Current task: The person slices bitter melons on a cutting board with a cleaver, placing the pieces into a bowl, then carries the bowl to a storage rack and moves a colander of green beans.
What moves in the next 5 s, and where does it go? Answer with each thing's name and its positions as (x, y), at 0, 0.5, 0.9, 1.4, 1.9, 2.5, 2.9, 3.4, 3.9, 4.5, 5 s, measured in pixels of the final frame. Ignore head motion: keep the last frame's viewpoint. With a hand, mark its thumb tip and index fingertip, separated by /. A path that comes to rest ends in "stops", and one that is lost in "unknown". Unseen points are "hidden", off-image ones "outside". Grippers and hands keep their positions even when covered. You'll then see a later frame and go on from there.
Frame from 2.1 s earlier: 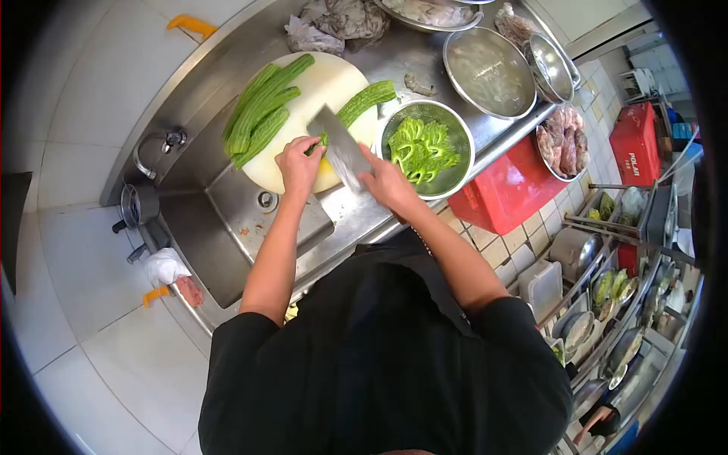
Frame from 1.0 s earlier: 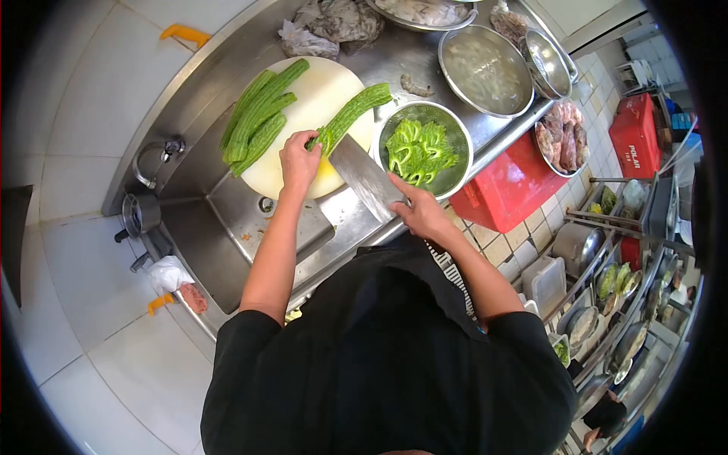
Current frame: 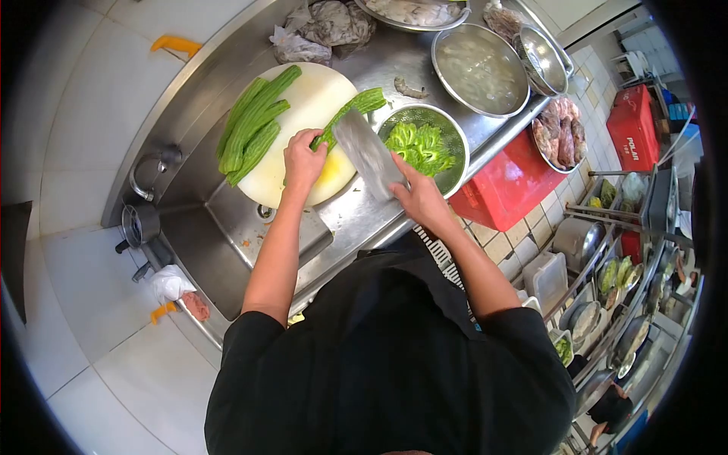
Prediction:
steel cleaver: (369, 155) (344, 114) (354, 157) (403, 197) (479, 211) (363, 162) (345, 151) (363, 190) (338, 134) (357, 138) (371, 193)
bitter melon half: (344, 117) (343, 119) (353, 110) (361, 110) (361, 110) (332, 136) (333, 134) (334, 132) (332, 137) (335, 133) (340, 128)
bunch of bitter melon slices: hidden hidden (317, 143) (374, 147) (435, 174) stops
left hand: (325, 144)/(320, 133) (327, 142)/(323, 135) (321, 152)/(307, 134) (382, 159)/(368, 135) (404, 146)/(393, 126) (316, 163)/(307, 148) (315, 159)/(309, 148) (315, 156)/(309, 146) (319, 152)/(314, 142) (326, 144)/(322, 135) (324, 143)/(317, 130)
right hand: (394, 187)/(394, 154) (366, 144)/(368, 113) (372, 184)/(373, 154) (417, 227)/(419, 194) (484, 252)/(496, 223) (387, 199)/(388, 159) (368, 185)/(368, 148) (390, 217)/(387, 182) (357, 167)/(359, 134) (381, 170)/(382, 137) (398, 223)/(398, 188)

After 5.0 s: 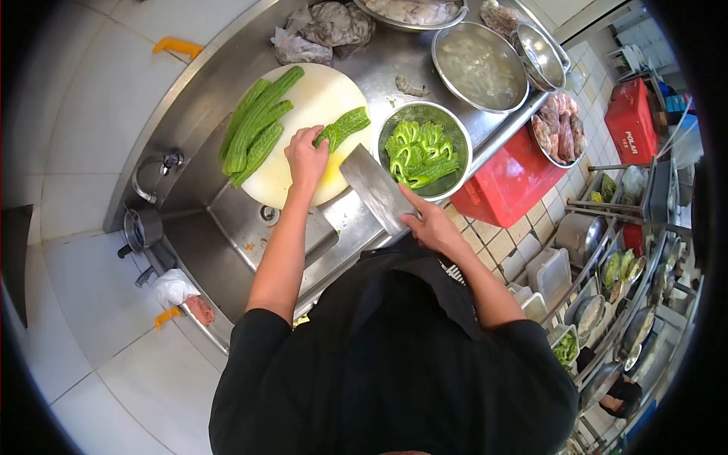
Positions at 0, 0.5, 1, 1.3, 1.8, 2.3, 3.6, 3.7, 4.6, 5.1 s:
steel cleaver: (377, 190) (369, 148) (355, 159) (379, 154) (357, 154) (380, 138) (384, 137) (376, 128) (394, 182) (467, 193)
bitter melon half: (344, 126) (333, 139) (341, 132) (339, 133) (339, 135) (345, 132) (348, 132) (349, 131) (365, 133) (430, 141)
left hand: (327, 142)/(321, 129) (331, 149)/(324, 134) (327, 147)/(322, 138) (331, 142)/(327, 132) (333, 143)/(329, 134) (339, 140)/(335, 128) (348, 138)/(344, 127) (348, 138)/(344, 126) (376, 143)/(361, 123) (412, 130)/(399, 111)
right hand: (404, 219)/(404, 185) (394, 183)/(395, 146) (377, 187)/(374, 155) (405, 191)/(404, 155) (379, 180)/(379, 147) (403, 175)/(406, 140) (404, 170)/(408, 140) (394, 161)/(400, 132) (409, 207)/(411, 176) (481, 231)/(485, 200)

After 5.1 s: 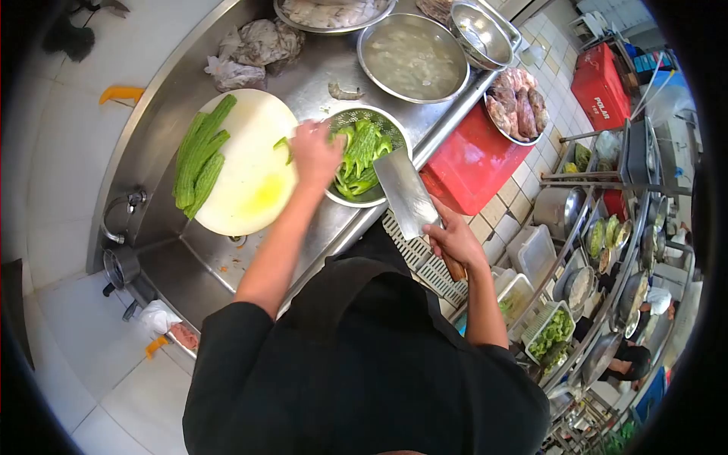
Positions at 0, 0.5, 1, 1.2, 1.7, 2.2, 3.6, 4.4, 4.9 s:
steel cleaver: (406, 193) (412, 173) (385, 176) (359, 178) (363, 177) (330, 190) (290, 219) (291, 225) (290, 187)
long bitter melon half: (199, 141) (199, 141) (199, 141) (202, 141) (262, 150) (283, 139) (279, 148) (283, 143) (283, 142)
left hand: (342, 138)/(326, 121) (366, 155)/(358, 137) (205, 163)/(190, 148) (194, 166)/(185, 149) (251, 148)/(255, 128) (267, 172)/(254, 155) (243, 199)/(240, 191) (248, 193)/(245, 184) (257, 189)/(254, 184)
right hand: (425, 230)/(429, 197) (423, 212)/(432, 181) (399, 219)/(405, 185) (378, 220)/(384, 185) (378, 220)/(387, 186) (355, 229)/(356, 190) (322, 248)/(313, 212) (323, 250)/(314, 214) (319, 215)/(314, 178)

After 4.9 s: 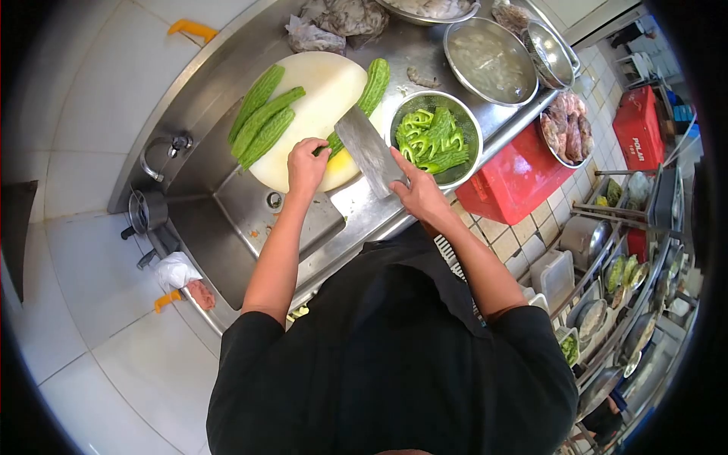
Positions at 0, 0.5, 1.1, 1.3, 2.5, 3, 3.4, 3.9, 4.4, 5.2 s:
steel cleaver: (370, 151) (368, 182) (351, 129) (362, 160) (392, 137) (365, 128) (360, 160) (458, 164) (469, 173) (360, 149)
long bitter melon half: (363, 109) (363, 110) (364, 107) (365, 106) (367, 100) (368, 100) (371, 98) (371, 98) (367, 98) (342, 121)
bunch of bitter melon slices: hidden hidden hidden hidden hidden hidden (329, 132) (428, 109) (427, 119) (427, 119)
left hand: (328, 150)/(325, 144) (324, 149)/(321, 143) (334, 145)/(332, 140) (332, 144)/(330, 139) (344, 133)/(341, 128) (343, 132)/(341, 129) (336, 140)/(319, 125) (434, 120)/(421, 106) (354, 130)/(343, 111) (322, 152)/(316, 142)
right hand: (394, 185)/(394, 148) (397, 211)/(394, 177) (372, 161)/(374, 129) (384, 189)/(383, 154) (415, 174)/(417, 138) (387, 157)/(388, 125) (381, 186)/(377, 154) (467, 202)/(475, 172) (476, 213)/(488, 182) (387, 183)/(384, 144)

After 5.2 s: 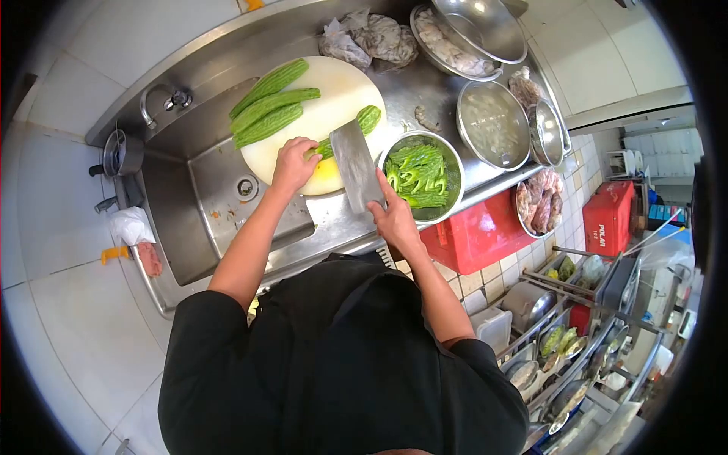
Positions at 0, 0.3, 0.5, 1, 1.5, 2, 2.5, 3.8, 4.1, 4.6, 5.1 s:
steel cleaver: (356, 166) (337, 148) (344, 183) (361, 161) (360, 192) (361, 148) (382, 192) (380, 168) (375, 161) (350, 168) (426, 199)
long bitter melon half: (346, 134) (349, 133) (352, 133) (349, 135) (352, 135) (352, 133) (356, 131) (350, 142) (347, 144) (356, 138) (364, 138)
bunch of bitter melon slices: hidden hidden hidden hidden hidden hidden hidden hidden hidden (328, 151) (411, 165)
left hand: (317, 157)/(315, 146) (318, 157)/(316, 146) (317, 155)/(315, 143) (323, 155)/(322, 144) (320, 153)/(319, 143) (329, 150)/(329, 142) (339, 149)/(336, 133) (334, 157)/(332, 145) (333, 157)/(332, 146) (331, 159)/(324, 139) (412, 180)/(415, 158)
right hand: (371, 205)/(380, 169) (348, 186)/(358, 154) (360, 219)/(366, 185) (376, 198)/(385, 163) (382, 230)/(384, 196) (375, 184)/(383, 151) (399, 230)/(405, 198) (395, 210)/(402, 178) (391, 203)/(397, 174) (363, 201)/(369, 172) (427, 240)/(440, 212)

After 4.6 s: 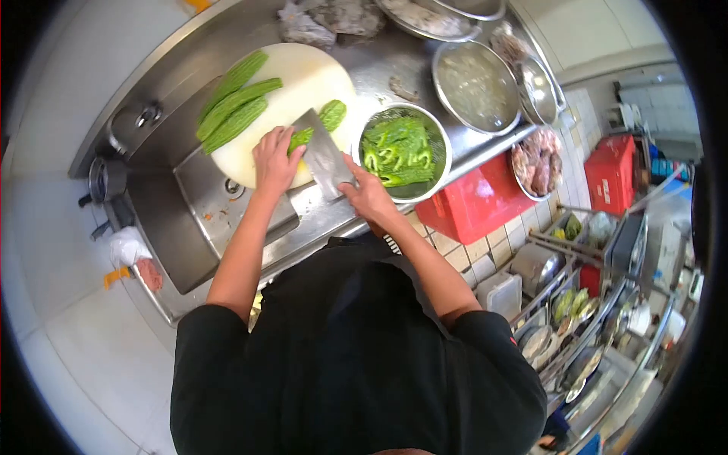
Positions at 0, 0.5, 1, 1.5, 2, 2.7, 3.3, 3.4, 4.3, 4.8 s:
steel cleaver: (322, 155) (407, 178) (448, 183) (332, 153) (324, 140) (354, 160) (327, 145) (313, 142) (332, 136) (351, 171)
long bitter melon half: (324, 122) (330, 121) (335, 117) (297, 140) (296, 139) (308, 128) (297, 140) (296, 140) (303, 137) (306, 133)
bunch of bitter melon slices: (299, 140) (387, 142) (399, 147) stops
left hand: (301, 148)/(292, 129) (389, 158)/(388, 135) (337, 136)/(330, 110) (296, 150)/(288, 137) (295, 148)/(289, 137) (309, 145)/(300, 126) (297, 149)/(293, 139) (296, 149)/(292, 139) (301, 146)/(298, 131) (304, 144)/(297, 129)
right hand: (341, 187)/(344, 155) (413, 221)/(425, 189) (445, 223)/(463, 197) (355, 189)/(358, 151) (347, 177)/(348, 138) (376, 204)/(380, 168) (350, 178)/(352, 143) (337, 176)/(339, 141) (352, 170)/(357, 134) (376, 210)/(378, 177)

